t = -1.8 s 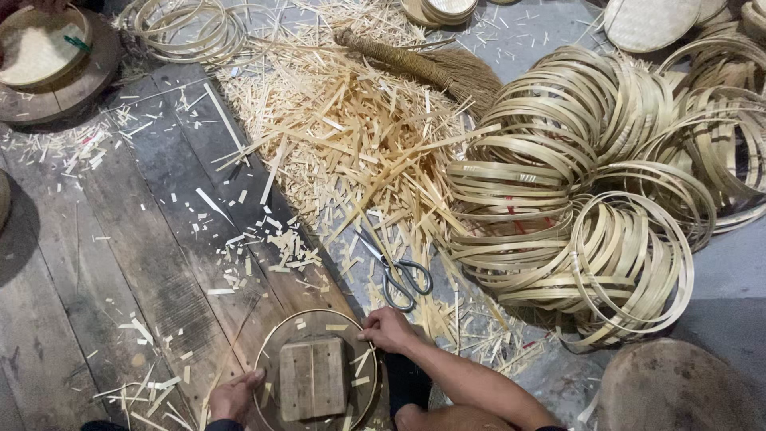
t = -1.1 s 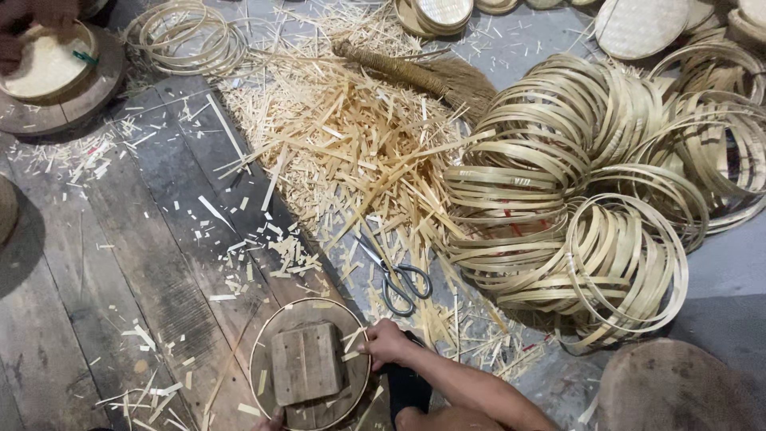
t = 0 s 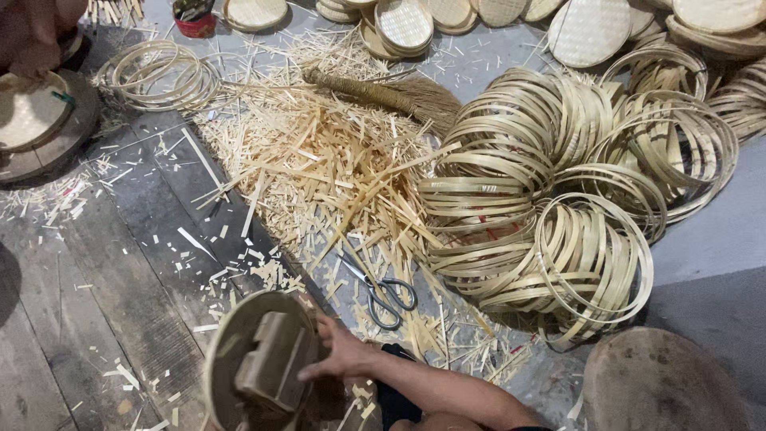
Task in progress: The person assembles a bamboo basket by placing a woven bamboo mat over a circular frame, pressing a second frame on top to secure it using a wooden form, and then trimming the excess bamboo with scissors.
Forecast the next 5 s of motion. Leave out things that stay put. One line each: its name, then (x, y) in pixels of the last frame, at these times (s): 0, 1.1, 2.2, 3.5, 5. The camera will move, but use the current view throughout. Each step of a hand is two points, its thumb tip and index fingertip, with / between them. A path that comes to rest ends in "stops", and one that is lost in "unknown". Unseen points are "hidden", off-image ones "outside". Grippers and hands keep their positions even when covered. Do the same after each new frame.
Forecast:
round wooden form with block handle: (268, 362) (285, 367) (338, 365) (314, 363) (274, 344)
round woven bamboo tray: (256, 362) (268, 356) (272, 415) (64, 232) (64, 232)
left hand: (262, 377)/(255, 365) (245, 384)/(238, 368) outside outside outside
right hand: (305, 381)/(327, 317) (284, 366)/(278, 360) (374, 352)/(352, 347) (349, 340)/(346, 332) (340, 348)/(336, 358)

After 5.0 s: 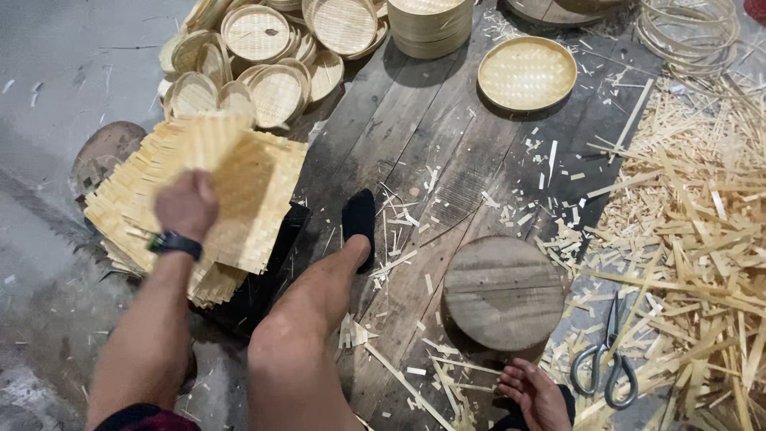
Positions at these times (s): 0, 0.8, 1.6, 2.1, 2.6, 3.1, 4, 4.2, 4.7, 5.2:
square woven bamboo mat: (221, 186) (491, 303) (485, 304) (484, 304) (480, 303) (487, 300) stops
thin bamboo hoop: hidden hidden hidden hidden outside outside outside outside (588, 308) (565, 328)
left hand: (206, 174)/(207, 177) (440, 345)/(440, 350) (469, 319)/(480, 295) (453, 349)/(486, 337) (451, 365)/(490, 339) (563, 347)/(594, 323) (550, 286)/(525, 352) (543, 284)/(528, 342) (460, 228)/(483, 253) (472, 242)/(461, 271)
right hand: (530, 362)/(515, 360) (540, 346)/(538, 349) (530, 346)/(529, 346) (624, 377)/(608, 373) outside outside (538, 335)/(562, 340) (537, 329)/(556, 334) (695, 339)/(649, 324) (655, 354)/(615, 353)

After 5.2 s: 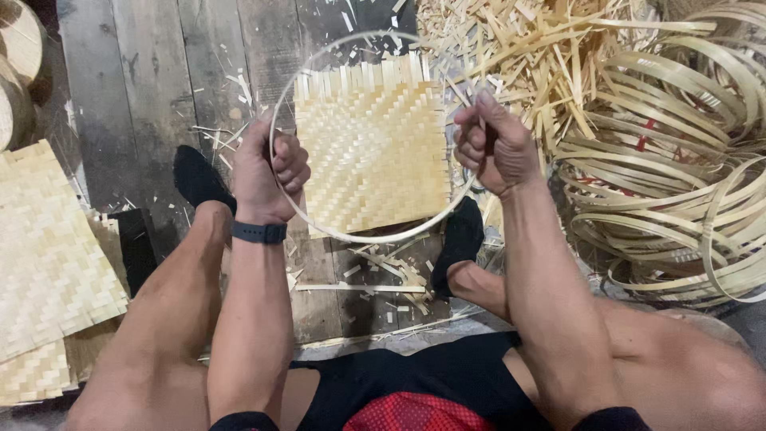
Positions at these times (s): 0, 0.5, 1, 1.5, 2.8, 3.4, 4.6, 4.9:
thin bamboo hoop: (376, 136) (366, 143) (373, 161) (371, 168) (371, 170) (371, 173) (380, 171) (380, 168)
left hand: (261, 112)/(274, 151) (256, 116)/(271, 149) (309, 166)/(302, 161) (311, 174)/(304, 170) (313, 177)/(306, 173) (314, 179)/(303, 174) (363, 86)/(358, 94) (367, 89)/(361, 79)
right hand: (489, 94)/(461, 119) (464, 115)/(448, 131) (431, 145)/(437, 138) (426, 147)/(432, 143) (426, 150)/(435, 147) (417, 154)/(426, 142) (359, 220)/(357, 173) (354, 205)/(352, 178)

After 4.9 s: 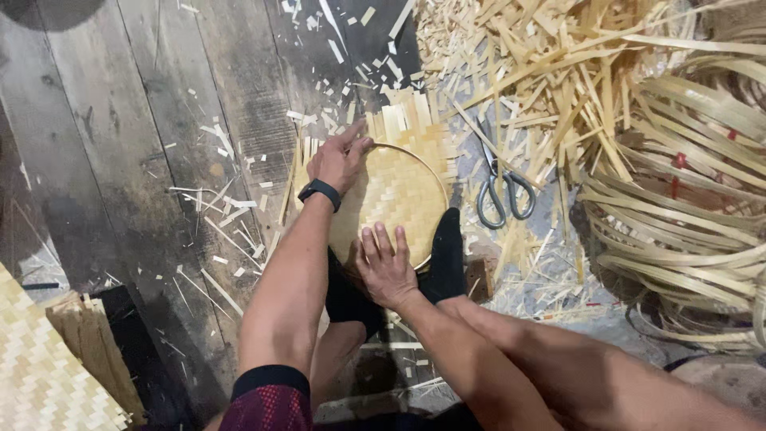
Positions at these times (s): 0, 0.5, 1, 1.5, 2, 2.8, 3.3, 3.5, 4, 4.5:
square woven bamboo mat: (390, 195) (380, 215) (376, 212) (383, 221) (382, 210) (392, 192) (392, 192) (394, 209) (373, 170) (373, 206)
thin bamboo hoop: (388, 211) (380, 216) (376, 214) (383, 222) (382, 213) (393, 198) (393, 198) (395, 215) (375, 188) (381, 211)
left hand: (369, 142)/(361, 126) (368, 135)/(365, 147) (366, 138)/(361, 155) (353, 146)/(347, 127) (322, 165)/(324, 182) (325, 185)/(318, 188) (331, 228)/(325, 226) (334, 208)/(326, 208) (273, 203)/(291, 199) (336, 214)/(306, 200)
right hand: (362, 268)/(358, 241) (388, 146)/(390, 144) (413, 147)/(418, 158) (360, 150)/(349, 141) (328, 156)/(370, 165) (476, 172)/(501, 160) (534, 268)/(545, 248) (474, 245)/(489, 219) (483, 187)/(480, 170) (441, 225)/(442, 223)

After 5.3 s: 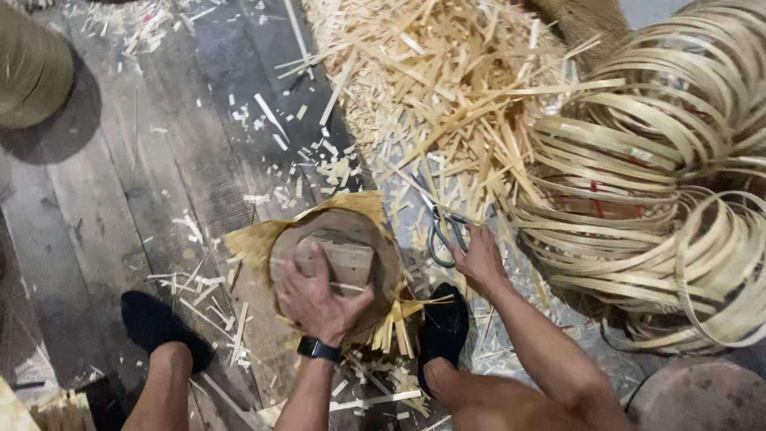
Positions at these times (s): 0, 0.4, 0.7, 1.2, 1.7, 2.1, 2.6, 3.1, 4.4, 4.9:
round wooden form with block handle: (335, 266) (340, 267) (344, 256) (351, 266) (351, 265) (352, 269) (347, 274) (355, 277) (339, 283) (340, 281)
square woven bamboo mat: (329, 269) (339, 270) (344, 262) (354, 264) (354, 266) (354, 270) (348, 276) (352, 279) (333, 285) (334, 280)
thin bamboo hoop: (335, 271) (342, 272) (347, 263) (354, 270) (353, 269) (353, 271) (348, 275) (355, 281) (339, 286) (340, 285)
metal scissors: (439, 220) (444, 227) (455, 238) (437, 244) (422, 238) (420, 238) (398, 238) (397, 237) (397, 239) (398, 246)
left hand: (373, 287)/(314, 245) (370, 290)/(330, 234) (380, 281)/(339, 227) (387, 271)/(330, 241) (383, 285)/(344, 242) (376, 297)/(349, 238) (363, 310)/(358, 243) (387, 276)/(336, 242) (371, 274)/(315, 254) (374, 297)/(341, 249)
right hand: (453, 245)/(471, 223) (452, 262)/(460, 245) (459, 269)/(462, 259) (434, 258)/(449, 249) (422, 245)/(441, 230) (426, 244)/(439, 227) (412, 239)/(425, 224) (414, 250)/(429, 245) (409, 248)/(427, 239) (404, 244)/(410, 232)

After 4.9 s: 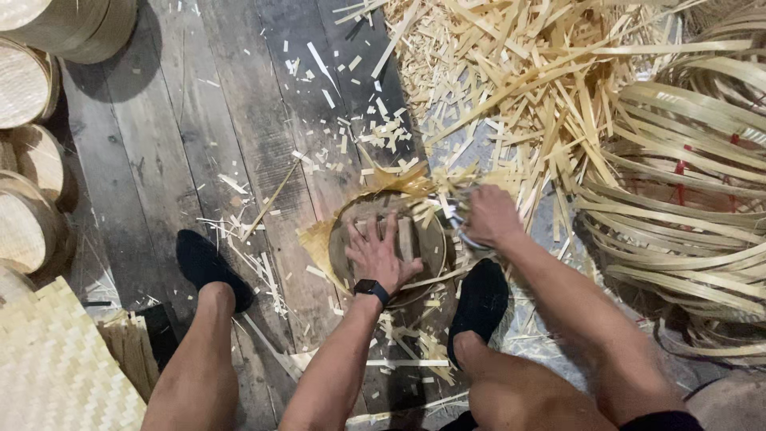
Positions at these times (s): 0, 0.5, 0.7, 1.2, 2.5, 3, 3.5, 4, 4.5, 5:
round wooden form with block handle: (387, 245) (390, 247) (390, 247) (385, 248) (385, 249) (385, 251) (386, 253) (387, 256) (397, 262) (392, 263)
square woven bamboo mat: (381, 242) (385, 243) (386, 243) (382, 245) (385, 249) (385, 251) (386, 253) (387, 256) (397, 262) (392, 263)
metal scissors: (452, 215) (452, 222) (451, 220) (458, 215) (435, 207) (429, 202) (434, 207) (515, 189) (494, 208) (494, 208)
left hand: (420, 267)/(393, 212) (413, 279)/(410, 221) (420, 271)/(397, 212) (410, 279)/(373, 209) (412, 275)/(386, 210) (399, 292)/(401, 224) (421, 266)/(387, 213) (396, 228)/(372, 199) (402, 202)/(398, 199) (403, 198)/(396, 198)
right hand: (460, 217)/(469, 204) (471, 229)/(477, 206) (470, 229)/(482, 219) (468, 224)/(490, 220) (454, 208)/(468, 203) (461, 203)/(474, 205) (456, 203)/(470, 206) (511, 218)/(542, 204) (447, 245)/(456, 231) (434, 243)/(442, 243)

